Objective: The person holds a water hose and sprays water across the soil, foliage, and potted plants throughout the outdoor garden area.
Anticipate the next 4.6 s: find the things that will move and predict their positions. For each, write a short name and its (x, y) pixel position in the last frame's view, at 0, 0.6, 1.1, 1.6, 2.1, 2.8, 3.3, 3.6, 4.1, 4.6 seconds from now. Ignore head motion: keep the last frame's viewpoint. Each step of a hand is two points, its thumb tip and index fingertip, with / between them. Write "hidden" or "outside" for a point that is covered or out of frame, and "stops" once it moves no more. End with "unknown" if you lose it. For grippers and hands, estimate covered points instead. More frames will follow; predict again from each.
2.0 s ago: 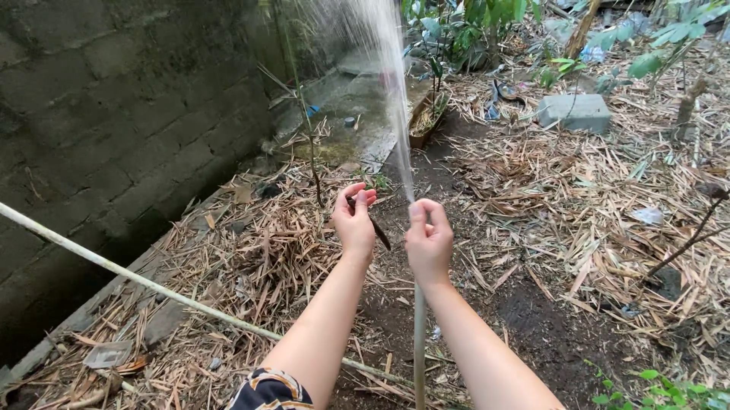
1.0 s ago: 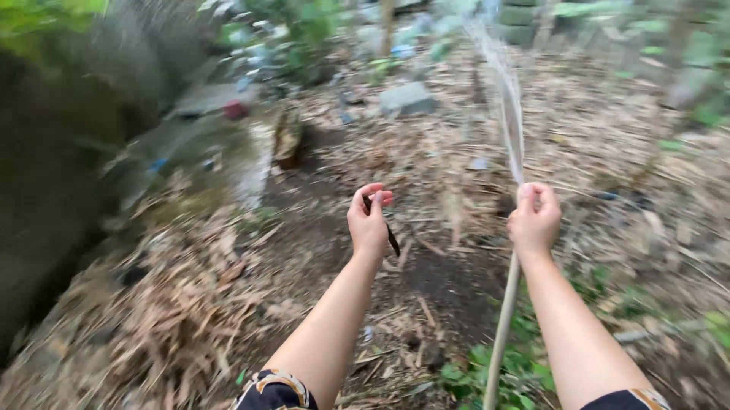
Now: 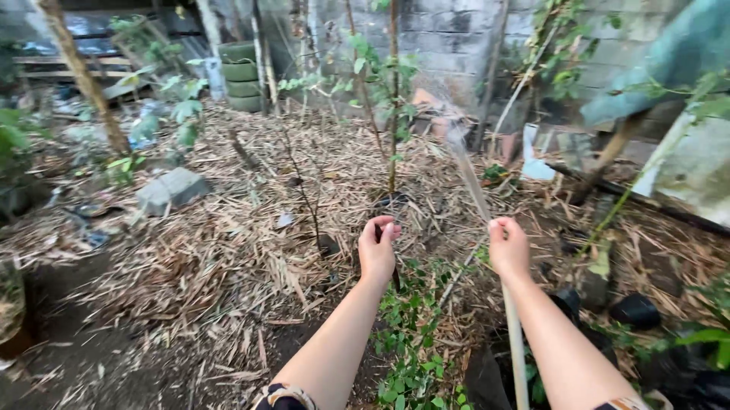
beige garden hose: (516, 342) (542, 352) (542, 343) (524, 342) (496, 250) (482, 237) (384, 235) (345, 260) (608, 402) outside
thin dark strap: (394, 271) (408, 267) (406, 264) (399, 250) (390, 247) (391, 250) (314, 254) (290, 281) (433, 355) outside
left hand: (390, 225)/(392, 221) (406, 218)/(409, 214) (403, 217)/(406, 213) (394, 206)/(396, 202) (383, 204)/(384, 201) (385, 205)/(384, 205) (302, 213)/(303, 212) (274, 238)/(277, 236) (436, 311)/(438, 309) (488, 370)/(490, 367)
right hand: (495, 221)/(496, 223) (520, 229)/(521, 229) (514, 239)/(515, 243) (491, 242)/(491, 246) (485, 243)/(487, 246) (480, 234)/(482, 237) (382, 232)/(381, 235) (341, 258)/(342, 262) (606, 394)/(606, 396) outside

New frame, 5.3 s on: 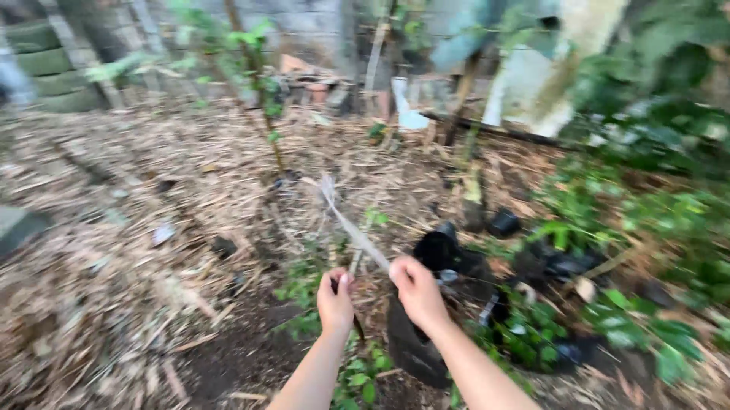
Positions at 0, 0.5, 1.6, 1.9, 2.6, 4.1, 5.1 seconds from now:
beige garden hose: (396, 271) (270, 204) (201, 318) (182, 315) outside outside outside
thin dark strap: (356, 325) (250, 271) (183, 370) (172, 383) outside outside outside
left hand: (344, 277)/(344, 274) (215, 228)/(218, 225) (119, 331)/(122, 331) (105, 346)/(110, 346) outside outside outside
right hand: (393, 268)/(393, 272) (266, 199)/(267, 202) (200, 319)/(203, 325) (178, 317)/(180, 322) outside outside outside

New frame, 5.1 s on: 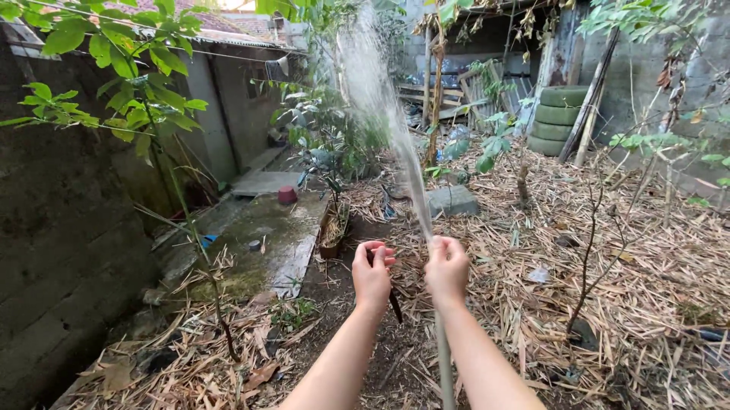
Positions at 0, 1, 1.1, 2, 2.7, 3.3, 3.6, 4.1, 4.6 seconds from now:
beige garden hose: (444, 359) (480, 350) (480, 348) (493, 352) (508, 364) outside outside (557, 403) (484, 374)
thin dark strap: (394, 301) (396, 308) (399, 309) (416, 297) (451, 308) (562, 338) (642, 375) (480, 310) (430, 311)
left hand: (382, 248)/(383, 247) (386, 253)/(389, 253) (388, 255)/(391, 255) (410, 244)/(411, 243) (447, 253)/(449, 252) (567, 275)/(568, 277) (658, 310)/(660, 312) (480, 253)/(481, 253) (424, 258)/(426, 258)
right hand: (437, 238)/(430, 244) (478, 231)/(472, 237) (485, 228)/(477, 235) (493, 217)/(487, 224) (501, 233)/(493, 240) outside outside (557, 253)/(555, 259) (476, 252)/(470, 259)

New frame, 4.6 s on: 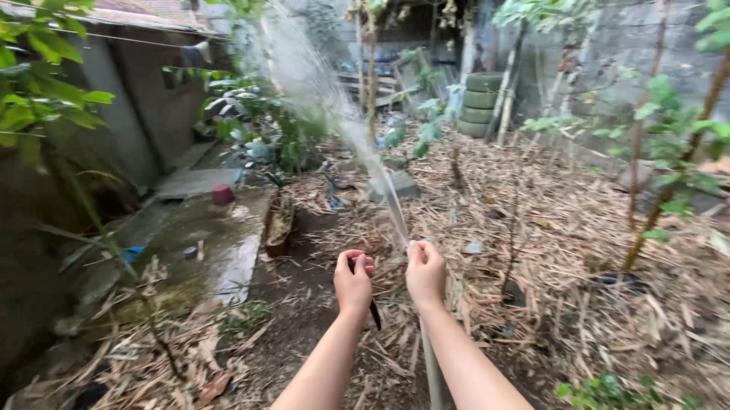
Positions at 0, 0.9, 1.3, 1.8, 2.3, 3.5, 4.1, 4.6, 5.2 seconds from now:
beige garden hose: (431, 364) (453, 359) (450, 352) (472, 360) (501, 354) (442, 344) (430, 352) (454, 346) (462, 335)
thin dark strap: (373, 309) (391, 306) (376, 307) (400, 304) (400, 302) (344, 307) (360, 308) (370, 309) (372, 287)
left hand: (362, 255)/(364, 255) (380, 249)/(380, 248) (363, 252)/(364, 251) (391, 250)/(392, 249) (392, 247)/(393, 246) (330, 252)/(332, 251) (347, 254)/(348, 253) (358, 253)/(359, 251) (362, 235)/(365, 233)
right hand: (412, 243)/(407, 251) (437, 229)/(432, 235) (432, 227)/(425, 231) (461, 226)/(456, 232) (490, 216)/(480, 222) (432, 221)/(423, 228) (410, 227)/(404, 236) (442, 221)/(433, 227) (450, 209)/(442, 217)

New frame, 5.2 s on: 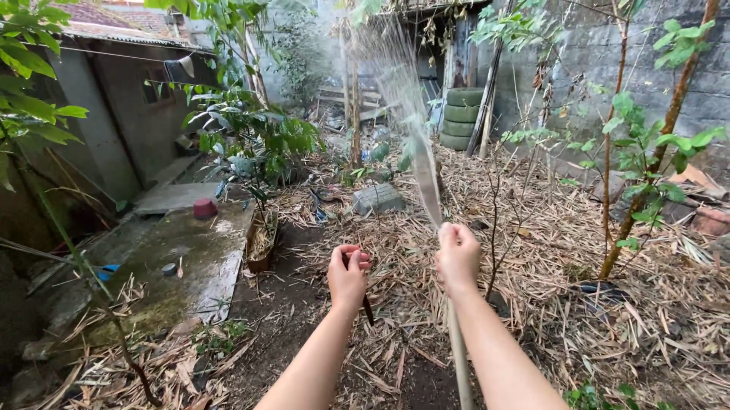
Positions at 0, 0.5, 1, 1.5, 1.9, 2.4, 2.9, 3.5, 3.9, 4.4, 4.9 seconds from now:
beige garden hose: (459, 353) (446, 350) (455, 356) (477, 358) (486, 365) (478, 379) (427, 355) (541, 409) (627, 366) outside outside
thin dark strap: (366, 304) (375, 304) (382, 309) (379, 310) (386, 312) (423, 297) (358, 309) (427, 331) (506, 366) (521, 380) outside
left hand: (357, 251)/(359, 250) (360, 255)/(361, 254) (367, 258)/(367, 257) (366, 258)/(367, 257) (373, 260)/(373, 258) (411, 244)/(411, 243) (340, 254)/(340, 253) (419, 275)/(420, 275) (508, 306)/(507, 303) (525, 317)/(525, 316) (555, 344)/(555, 344)
right hand: (444, 226)/(436, 233) (426, 231)/(418, 236) (441, 236)/(433, 244) (468, 236)/(460, 243) (470, 234)/(465, 239) (454, 233)/(447, 242) (407, 234)/(401, 241) (541, 283)/(533, 286) (627, 358)/(627, 364) (639, 405)/(633, 407) outside

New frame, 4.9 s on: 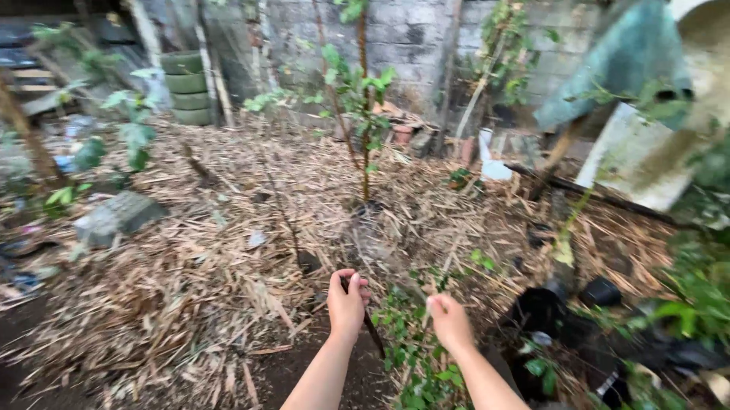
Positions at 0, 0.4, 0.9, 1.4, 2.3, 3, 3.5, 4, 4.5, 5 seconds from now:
beige garden hose: (431, 305) outside outside outside outside outside hidden hidden hidden outside
thin dark strap: (371, 328) (456, 375) outside hidden hidden outside hidden hidden hidden hidden
left hand: (356, 275)/(356, 275) (454, 311)/(452, 305) outside outside outside outside outside unknown
right hand: (431, 301)/(429, 302) (720, 341)/(721, 333) outside outside outside outside unknown

